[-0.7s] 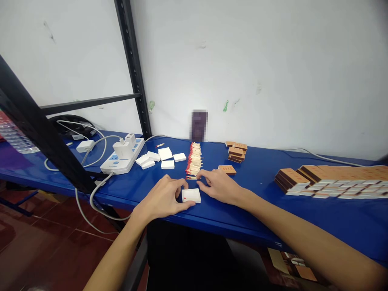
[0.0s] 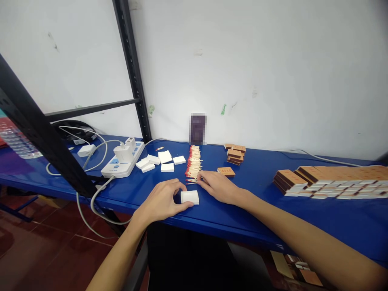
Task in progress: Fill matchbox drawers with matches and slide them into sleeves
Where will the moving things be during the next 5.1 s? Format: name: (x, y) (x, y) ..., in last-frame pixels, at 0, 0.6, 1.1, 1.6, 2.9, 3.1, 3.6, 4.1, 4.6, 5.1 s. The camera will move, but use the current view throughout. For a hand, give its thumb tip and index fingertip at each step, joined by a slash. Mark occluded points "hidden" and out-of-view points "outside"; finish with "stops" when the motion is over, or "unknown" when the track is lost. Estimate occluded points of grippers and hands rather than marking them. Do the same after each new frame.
red-tipped match: (193, 180) (187, 197) hidden hidden hidden hidden hidden hidden hidden hidden
left hand: (193, 204)/(186, 194) (192, 201)/(185, 195) (192, 211)/(184, 200) (192, 211)/(185, 200) (186, 197)/(191, 184) (188, 198)/(190, 187) stops
right hand: (198, 181)/(199, 183) (195, 193)/(196, 196) (198, 185)/(200, 189) (192, 184)/(189, 183) (198, 178)/(198, 181) (194, 188)/(194, 190) (197, 179)/(197, 182) (195, 179)/(194, 181) (196, 177)/(197, 180) (196, 180)/(197, 183)

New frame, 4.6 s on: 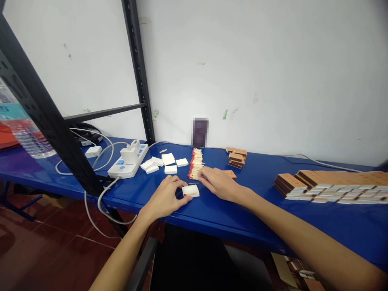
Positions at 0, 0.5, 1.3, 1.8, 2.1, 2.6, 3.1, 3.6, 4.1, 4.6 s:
right hand: (199, 179)/(200, 182) (199, 181)/(200, 185) (201, 187)/(202, 190) (203, 178)/(204, 181) (200, 186)/(201, 188) (202, 182)/(200, 183) (203, 180)/(203, 182) (204, 179)/(205, 182) (199, 187)/(198, 190) (202, 180)/(201, 182)

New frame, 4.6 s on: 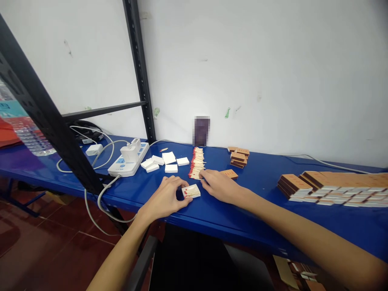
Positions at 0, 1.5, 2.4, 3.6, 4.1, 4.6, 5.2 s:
right hand: (202, 180)/(202, 181) (204, 177)/(204, 179) (202, 179)/(201, 179) (200, 179)/(199, 179) (201, 180)/(199, 182) (197, 186)/(197, 187) (205, 178)/(203, 178)

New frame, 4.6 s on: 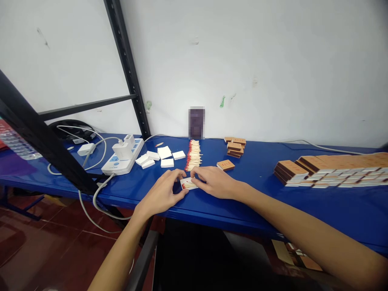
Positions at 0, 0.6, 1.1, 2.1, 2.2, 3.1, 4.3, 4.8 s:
left hand: (187, 190)/(188, 179) (188, 190)/(190, 186) (187, 190)/(190, 176) (184, 191)/(185, 184) (184, 192)/(186, 184) (185, 191)/(186, 182) (187, 191)/(188, 174) (186, 189)/(187, 170)
right hand: (194, 179)/(194, 180) (202, 171)/(200, 171) (198, 170)/(199, 173) (197, 177)/(193, 180) (200, 178)/(198, 183) (200, 177)/(197, 180) (197, 174)/(198, 175) (192, 176)/(193, 178)

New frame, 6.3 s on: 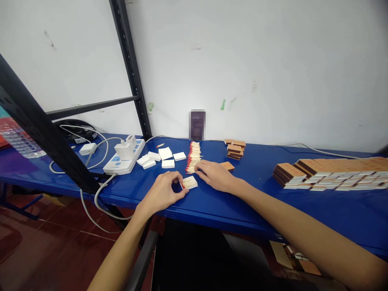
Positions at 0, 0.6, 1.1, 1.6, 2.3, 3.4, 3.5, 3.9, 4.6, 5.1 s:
left hand: (188, 190)/(183, 186) (189, 193)/(189, 176) (189, 192)/(190, 184) (189, 191)/(192, 187) (188, 190)/(189, 179) (187, 190)/(189, 183) (188, 190)/(188, 181) (188, 190)/(187, 171) (187, 190)/(188, 173) (187, 190)/(189, 175)
right hand: (198, 171)/(197, 173) (198, 171)/(199, 174) (197, 173)/(195, 174) (196, 174)/(196, 177) (195, 177)/(195, 180) (198, 172)/(198, 174) (198, 172)/(198, 173) (196, 179)/(196, 181) (196, 173)/(195, 173) (196, 171)/(197, 173)

